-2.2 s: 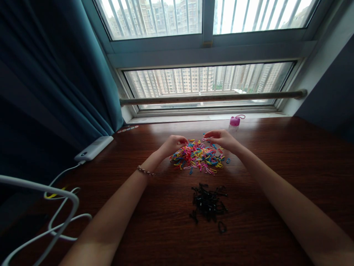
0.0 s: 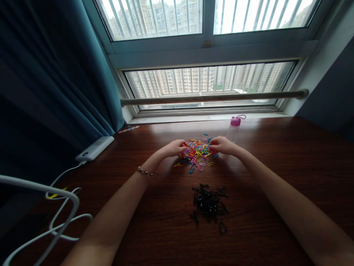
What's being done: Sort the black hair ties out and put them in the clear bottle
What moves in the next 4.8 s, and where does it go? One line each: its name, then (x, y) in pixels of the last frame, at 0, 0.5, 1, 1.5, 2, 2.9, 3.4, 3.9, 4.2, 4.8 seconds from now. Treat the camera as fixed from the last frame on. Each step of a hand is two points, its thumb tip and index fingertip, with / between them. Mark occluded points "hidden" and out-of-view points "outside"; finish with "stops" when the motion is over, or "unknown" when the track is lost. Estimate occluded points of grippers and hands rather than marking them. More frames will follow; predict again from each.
left hand: (187, 148)/(189, 148) (195, 157)/(196, 144) (188, 146)/(189, 145) (184, 138)/(183, 140) (185, 140)/(185, 140) (191, 146)/(190, 147) (188, 145)/(187, 146) (180, 152)/(178, 148) (186, 154)/(185, 152) (191, 166)/(193, 167)
right hand: (209, 147)/(210, 150) (197, 145)/(197, 141) (208, 147)/(204, 145) (213, 133)/(211, 132) (213, 142)/(205, 139) (217, 154)/(216, 154) (214, 158)/(213, 158) (197, 168)/(190, 168) (196, 165)/(189, 166) (203, 152)/(198, 152)

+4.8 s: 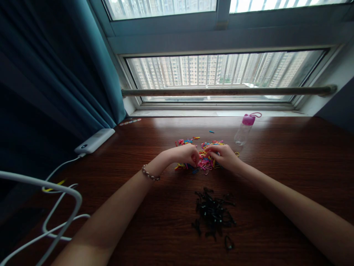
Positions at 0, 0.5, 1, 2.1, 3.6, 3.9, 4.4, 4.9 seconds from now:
left hand: (195, 167)/(197, 168) (196, 165)/(196, 164) (197, 157)/(197, 159) (188, 151)/(188, 147) (193, 153)/(196, 148) (189, 141)/(190, 140) (185, 135)/(186, 133) (189, 138)/(187, 137)
right hand: (209, 152)/(204, 153) (221, 137)/(218, 137) (221, 137)/(219, 137) (224, 132)/(224, 131) (214, 153)/(210, 150) (218, 141)/(217, 140) (224, 134)/(223, 132) (224, 133)/(224, 132)

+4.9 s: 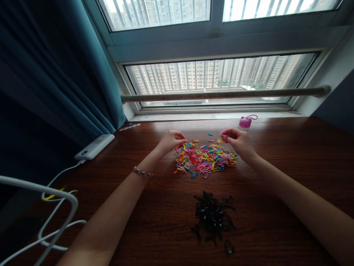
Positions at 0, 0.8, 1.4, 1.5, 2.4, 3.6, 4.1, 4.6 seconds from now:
left hand: (187, 141)/(185, 141) (194, 149)/(197, 147) (195, 148)/(196, 148) (196, 148)/(197, 148) (201, 183)/(197, 187) (183, 145)/(184, 143) (188, 157)/(188, 155) (190, 140)/(191, 139)
right hand: (221, 136)/(221, 135) (215, 148)/(211, 148) (222, 149)/(221, 148) (217, 149)/(218, 146) (215, 166)/(211, 162) (212, 156)/(207, 149) (216, 144)/(214, 143) (220, 138)/(216, 135)

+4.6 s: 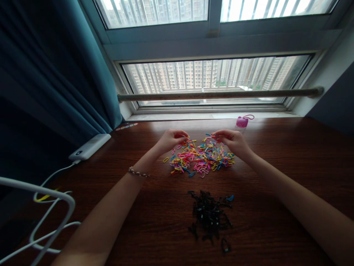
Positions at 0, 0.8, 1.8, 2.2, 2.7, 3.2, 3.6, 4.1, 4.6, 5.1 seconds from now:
bunch of colorful hair ties: (200, 157) (199, 157) (197, 158) (198, 165) (199, 160) (199, 152) (200, 153) (200, 153) (200, 153) (194, 152)
blue hair tie: (230, 198) (230, 198) (230, 198) (230, 198) (230, 198) (230, 198) (230, 198) (230, 199) (224, 168) hidden
left hand: (187, 140)/(189, 138) (186, 163)/(189, 157) (191, 151)/(193, 144) (193, 168)/(194, 152) (199, 169)/(196, 151) (184, 143)/(186, 142) (180, 142)/(183, 143) (180, 143)/(183, 145) (182, 145)/(183, 146) (186, 150)/(190, 138)
right hand: (218, 137)/(213, 135) (218, 159)/(214, 158) (202, 145)/(200, 140) (208, 167)/(199, 158) (201, 171)/(198, 152) (210, 142)/(206, 139) (221, 159)/(220, 160) (233, 200)/(233, 197) (226, 172)/(226, 171) (187, 163)/(184, 151)

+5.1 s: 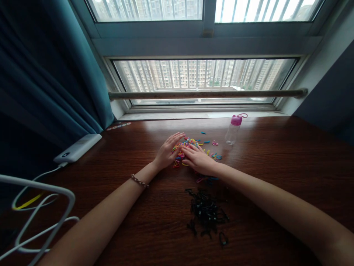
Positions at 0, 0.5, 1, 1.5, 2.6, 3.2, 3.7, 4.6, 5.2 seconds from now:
clear bottle: (232, 134) (232, 134) (232, 134) (232, 134) (232, 134) (232, 134) (232, 134) (203, 202) (199, 217)
pink bottle cap: (237, 120) (237, 120) (237, 120) (237, 120) (237, 120) (237, 120) (237, 120) (239, 198) (232, 210)
bunch of colorful hair ties: (191, 150) (190, 151) (195, 154) (198, 154) (197, 154) (193, 152) (197, 154) stops
left hand: (182, 148)/(186, 137) (181, 149)/(185, 141) (181, 150)/(172, 144) (186, 151)/(191, 142) (180, 150)/(183, 141) (188, 160)/(179, 143) (177, 150)/(178, 147) (194, 216)/(196, 199) (196, 251)/(193, 212)
right hand: (184, 161)/(180, 150) (199, 171)/(188, 163) (222, 160)/(214, 160) (214, 165)/(206, 161) (207, 175)/(202, 177) (202, 164)/(205, 143) (236, 115)/(233, 110) (228, 213)/(236, 192) (226, 218)/(230, 213)

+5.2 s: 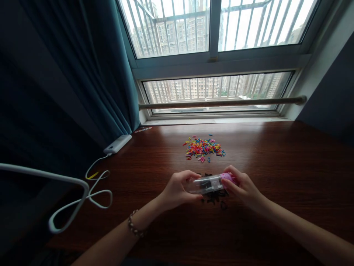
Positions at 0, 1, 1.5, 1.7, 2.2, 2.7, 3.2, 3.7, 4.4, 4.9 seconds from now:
clear bottle: (205, 185) (201, 182) (187, 174) (187, 167) (191, 162) (199, 162) (246, 158) (241, 170) (239, 173) (234, 180)
pink bottle cap: (227, 180) (224, 173) (244, 140) (237, 143) (229, 145) stops
bunch of black hair ties: (213, 196) (213, 196) (213, 196) (213, 196) (213, 196) (213, 196) (213, 196) (212, 185) (212, 167) (214, 176)
left hand: (202, 198)/(200, 180) (194, 175)/(200, 184) (178, 167)/(186, 188) (177, 167)/(192, 172) (189, 173)/(193, 161) (196, 176)/(190, 158) (201, 184)/(200, 170) (218, 200)/(214, 173) (217, 173)/(218, 170) (216, 178)/(218, 174)
right hand: (222, 180)/(225, 181) (221, 183)/(216, 169) (233, 149)/(241, 139) (232, 144)/(238, 137) (229, 148)/(229, 139) (195, 171)/(196, 159) (248, 166)/(248, 155) (249, 177)/(242, 164) (251, 181)/(240, 168) (245, 188)/(233, 174)

